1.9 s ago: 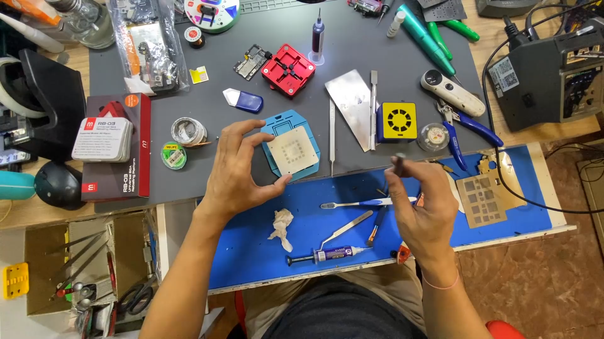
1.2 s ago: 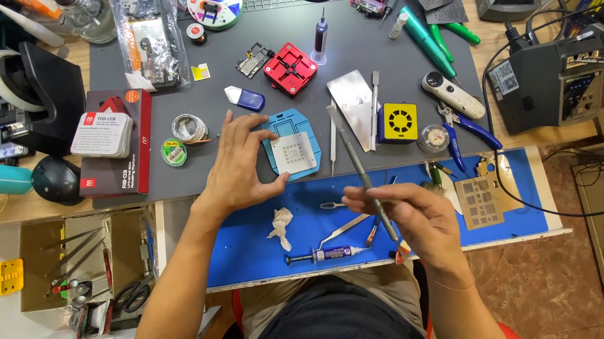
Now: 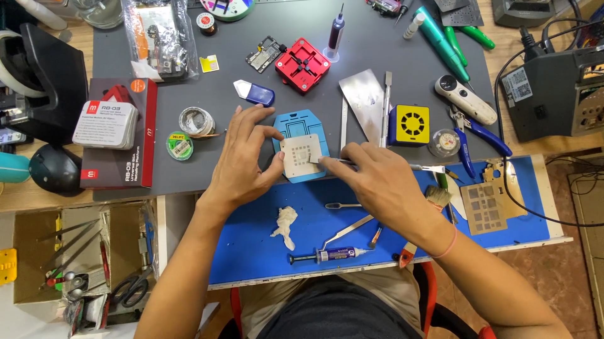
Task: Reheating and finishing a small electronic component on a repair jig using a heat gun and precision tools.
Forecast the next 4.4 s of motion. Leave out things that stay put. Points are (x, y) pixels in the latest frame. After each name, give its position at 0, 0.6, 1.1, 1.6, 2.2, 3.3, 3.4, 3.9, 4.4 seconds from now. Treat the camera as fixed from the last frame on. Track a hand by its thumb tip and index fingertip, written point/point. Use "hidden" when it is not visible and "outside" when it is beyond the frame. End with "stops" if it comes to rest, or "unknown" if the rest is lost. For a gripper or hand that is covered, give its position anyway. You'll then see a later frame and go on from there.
square metal stencil: (302, 155) (303, 156) (288, 135) (303, 158) stops
double-ended metal spatula: (376, 165) (385, 161) (403, 159) (410, 164) (380, 165) (374, 171) stops
left hand: (283, 152)/(282, 138) (299, 177)/(288, 140) (286, 158)/(272, 127) (299, 181)/(289, 142) (296, 172)/(288, 140) (286, 157)/(286, 141) (284, 154)/(284, 143) (281, 151)/(283, 146) (277, 149)/(283, 146)
right hand: (345, 165)/(325, 162) (361, 161)/(336, 157) (381, 155)/(354, 150) (387, 159)/(360, 153) (344, 164)/(326, 163) (337, 170)/(317, 164) (336, 169)/(316, 164) (332, 167)/(316, 163) (331, 169)/(317, 165)

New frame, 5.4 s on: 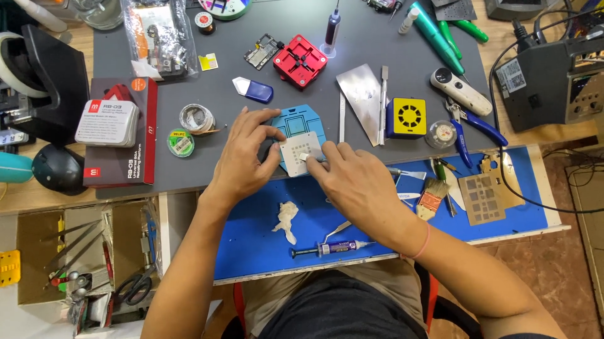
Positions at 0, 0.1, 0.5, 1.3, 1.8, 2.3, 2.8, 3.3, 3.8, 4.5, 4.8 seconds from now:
double-ended metal spatula: (363, 167) (366, 169) (362, 165) (359, 163) (370, 169) (372, 163) (369, 144) (369, 134) (368, 138) (368, 143) (360, 137)
left hand: (277, 145)/(283, 140) (279, 145)/(283, 141) (284, 148)/(283, 140) (284, 148)/(283, 140) (284, 149)/(283, 141) (284, 148)/(283, 140) (282, 148)/(282, 140) (283, 147)/(284, 139) (306, 178)/(285, 117) stops
right hand: (325, 166)/(317, 163) (328, 169)/(320, 164) (326, 172)/(316, 161) (322, 164)/(316, 161) (332, 168)/(319, 163) (334, 160)/(321, 158) (331, 150)/(320, 152) (329, 151)/(321, 155) (332, 159)/(319, 156) (328, 164)/(314, 156) (322, 150)/(303, 146)

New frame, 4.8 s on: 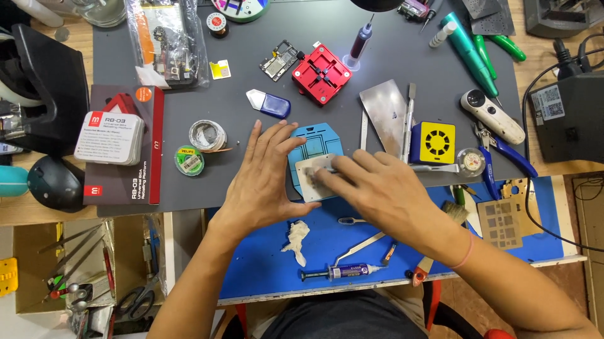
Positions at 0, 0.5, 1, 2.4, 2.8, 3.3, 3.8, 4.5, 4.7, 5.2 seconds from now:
double-ended metal spatula: (385, 170) (424, 187) (425, 213) (371, 255) (368, 258) (392, 211) (397, 194) (398, 178) (401, 166) (401, 157)
left hand: (318, 204)/(306, 139) (318, 202)/(306, 154) (317, 198)/(306, 156) (319, 203)/(306, 145) (318, 203)/(305, 146) (317, 200)/(303, 160) stops
right hand: (342, 180)/(322, 174) (409, 185)/(392, 172) (408, 209)/(391, 196) (348, 253)/(325, 233) (353, 256)/(317, 241) (375, 201)/(345, 186) (361, 191)/(340, 181) (350, 187)/(344, 183) (352, 182)/(342, 178) (349, 180)/(340, 175)

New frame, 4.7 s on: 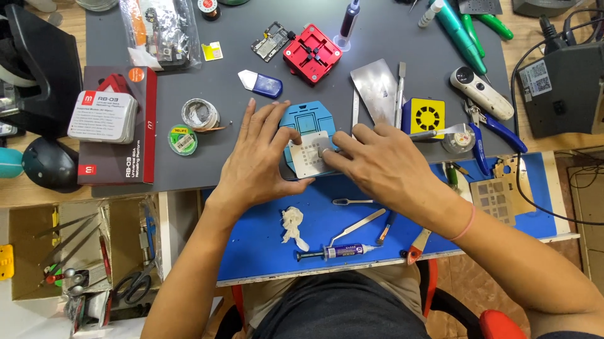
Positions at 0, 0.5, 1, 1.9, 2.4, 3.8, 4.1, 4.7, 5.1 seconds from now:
double-ended metal spatula: (392, 140) (391, 131) (389, 128) (383, 136) (384, 149) (403, 137) (392, 212) (359, 234) (399, 223)
right hand: (344, 158)/(334, 155) (341, 156)/(332, 152) (341, 157)/(333, 153) (333, 160)/(325, 156) (336, 164)/(330, 163) (365, 136)/(344, 133) (354, 210)/(341, 204) (327, 236)/(312, 221) (352, 215)/(347, 198)

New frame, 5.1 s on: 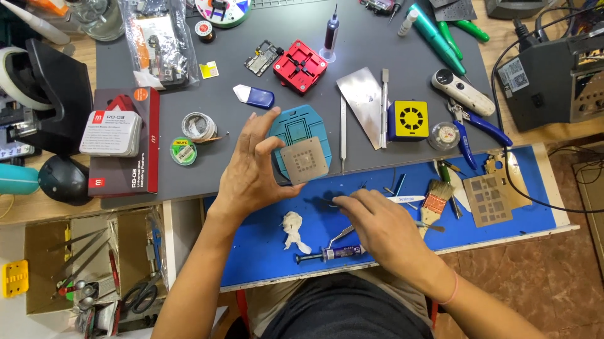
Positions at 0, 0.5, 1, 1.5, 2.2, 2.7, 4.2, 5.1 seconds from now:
double-ended metal spatula: (389, 218) (409, 173) (417, 165) (385, 183) (352, 203) (353, 200) (350, 204) (348, 198)
left hand: (306, 181)/(281, 146) (306, 182)/(284, 139) (313, 182)/(282, 133) (316, 182)/(280, 131) (309, 181)/(287, 129) stops
right hand: (343, 213)/(337, 197) (388, 165)/(385, 151) (393, 165)/(396, 157) (367, 171)/(372, 166) (332, 189)/(330, 174) (335, 191)/(332, 176) (332, 193)/(326, 179) (326, 190)/(319, 172)

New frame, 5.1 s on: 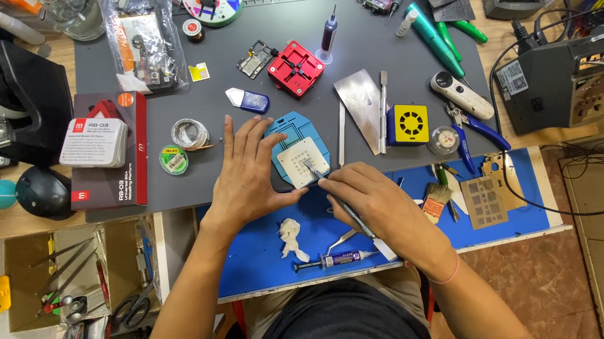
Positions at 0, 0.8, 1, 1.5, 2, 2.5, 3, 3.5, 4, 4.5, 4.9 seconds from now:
double-ended metal spatula: (349, 210) (350, 210) (348, 208) (395, 206) (375, 176) (370, 179) (361, 174) (361, 173) (366, 168) (363, 164) (363, 162)
right hand: (326, 202)/(319, 183) (327, 204)/(318, 183) (327, 201)/(318, 180) (365, 195)/(359, 182) (375, 181)/(384, 175) (356, 177)/(321, 169) (332, 179)/(309, 172) (330, 180)/(306, 172) (331, 179)/(315, 172) (323, 180)/(311, 175) (320, 175)/(307, 172)

